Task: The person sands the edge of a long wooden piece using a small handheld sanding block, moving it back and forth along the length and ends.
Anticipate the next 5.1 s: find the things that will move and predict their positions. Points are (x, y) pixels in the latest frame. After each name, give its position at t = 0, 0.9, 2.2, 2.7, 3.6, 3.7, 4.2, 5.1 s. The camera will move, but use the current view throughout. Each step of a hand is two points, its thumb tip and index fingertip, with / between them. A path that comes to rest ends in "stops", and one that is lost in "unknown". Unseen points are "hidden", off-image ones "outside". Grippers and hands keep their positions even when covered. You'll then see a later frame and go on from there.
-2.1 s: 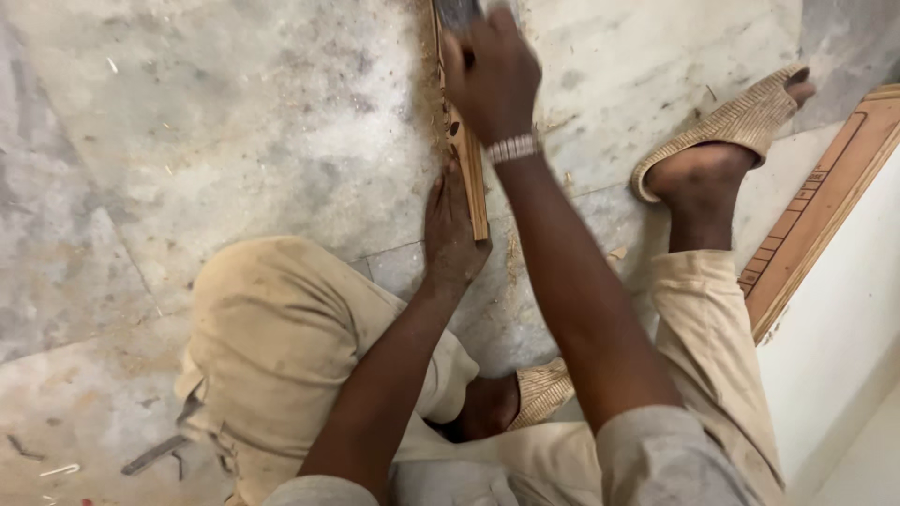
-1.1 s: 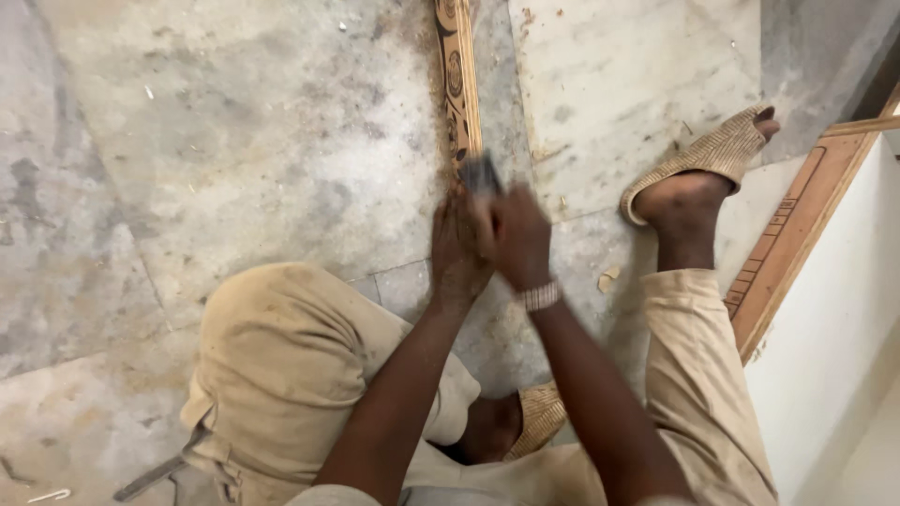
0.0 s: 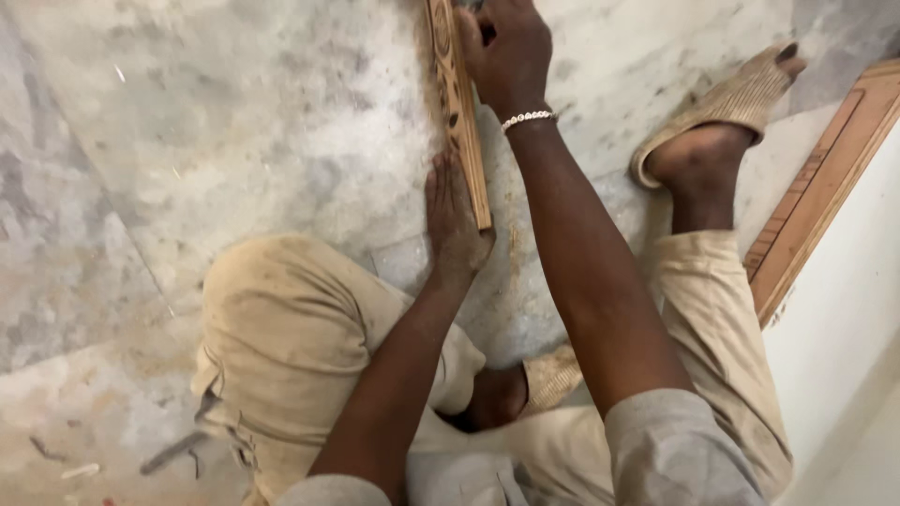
small dark sanding block: (478, 11) (485, 183) (499, 167) (494, 118) (463, 44) (471, 82) (469, 121) outside
long plywood strip: (456, 91) (453, 102) outside outside outside outside outside outside
left hand: (487, 218)/(454, 159) (496, 203)/(448, 159) (497, 193)/(464, 153) (494, 200)/(487, 165) (487, 203)/(461, 152) (484, 193)/(456, 140) (489, 187)/(476, 151) (490, 173)/(456, 123)
right hand: (464, 25)/(488, 44) (487, 203)/(499, 210) (488, 199)/(504, 203) (487, 144)/(500, 156) (454, 77)/(461, 74) (458, 114)/(464, 108) (461, 151)/(477, 158) (461, 29)/(478, 41)

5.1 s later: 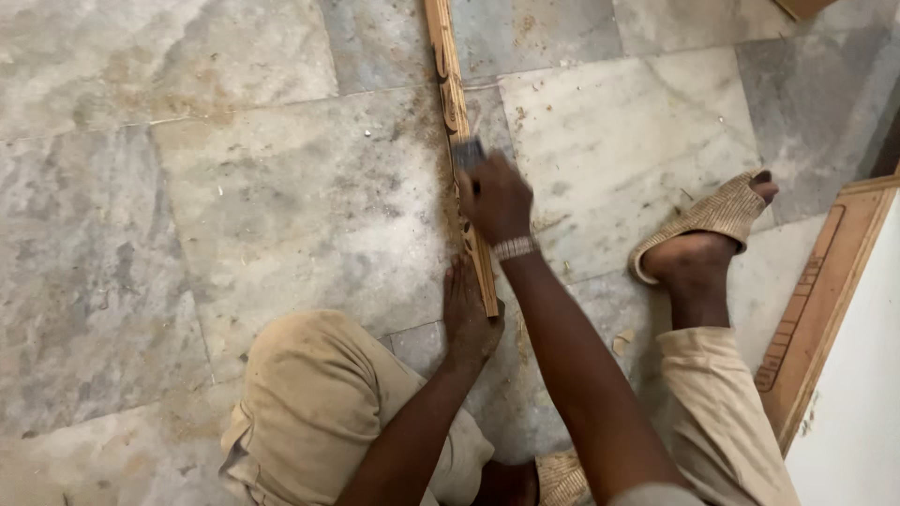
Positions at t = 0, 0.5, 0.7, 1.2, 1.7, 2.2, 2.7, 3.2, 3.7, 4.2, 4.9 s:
small dark sanding block: (468, 155) (503, 314) (474, 159) (480, 255) (448, 127) (479, 219) (493, 253) (492, 262) stops
long plywood strip: (450, 87) (452, 145) (450, 120) (449, 137) (448, 158) (459, 118) (480, 121) (482, 130) (486, 135) stops
left hand: (495, 298)/(464, 257) (494, 293)/(463, 257) (494, 291)/(459, 253) (500, 294)/(468, 259) (494, 314)/(464, 271) (508, 353)/(478, 300) (506, 377)/(480, 316) (508, 392)/(484, 319) stops
right hand: (465, 192)/(478, 199) (494, 329)/(507, 334) (477, 173)/(487, 183) (477, 274)/(492, 286) (443, 146)/(459, 155) (470, 240)/(483, 245) (480, 272)/(493, 279) (481, 282)/(496, 291) stops

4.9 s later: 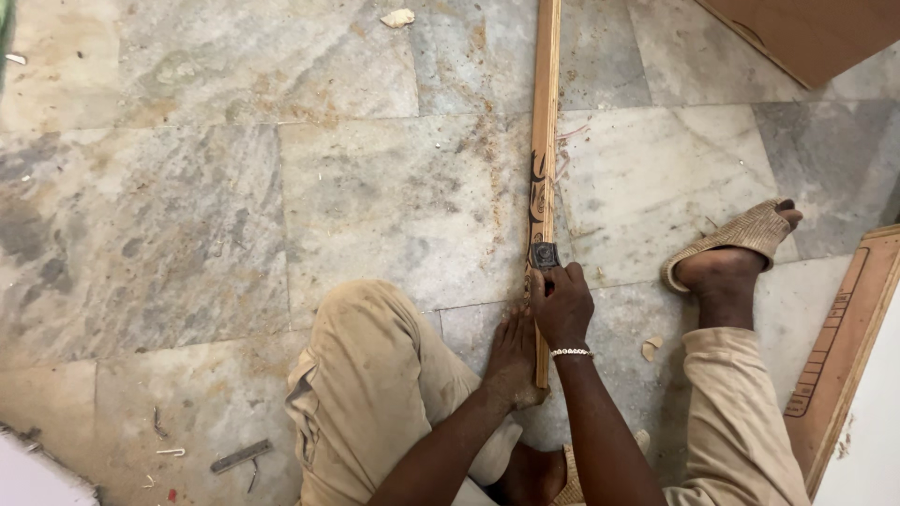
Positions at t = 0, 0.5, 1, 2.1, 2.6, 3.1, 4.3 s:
small dark sanding block: (544, 257) (546, 258) (549, 285) (569, 168) (567, 317) (555, 270) (614, 364)
long plywood strip: (543, 152) (546, 151) (546, 151) (550, 142) (550, 177) (546, 187) (566, 184)
left hand: (545, 388)/(529, 313) (547, 391)/(532, 314) (545, 385)/(539, 312) (555, 397)/(533, 326) (563, 409)/(543, 340) (556, 416)/(533, 344) (551, 440)/(532, 362)
right hand: (533, 274)/(544, 283) (534, 274)/(548, 285) (537, 295)/(546, 305) (557, 187)/(569, 198) (557, 322)/(563, 328) (547, 287)/(561, 302) (594, 378)/(616, 366)

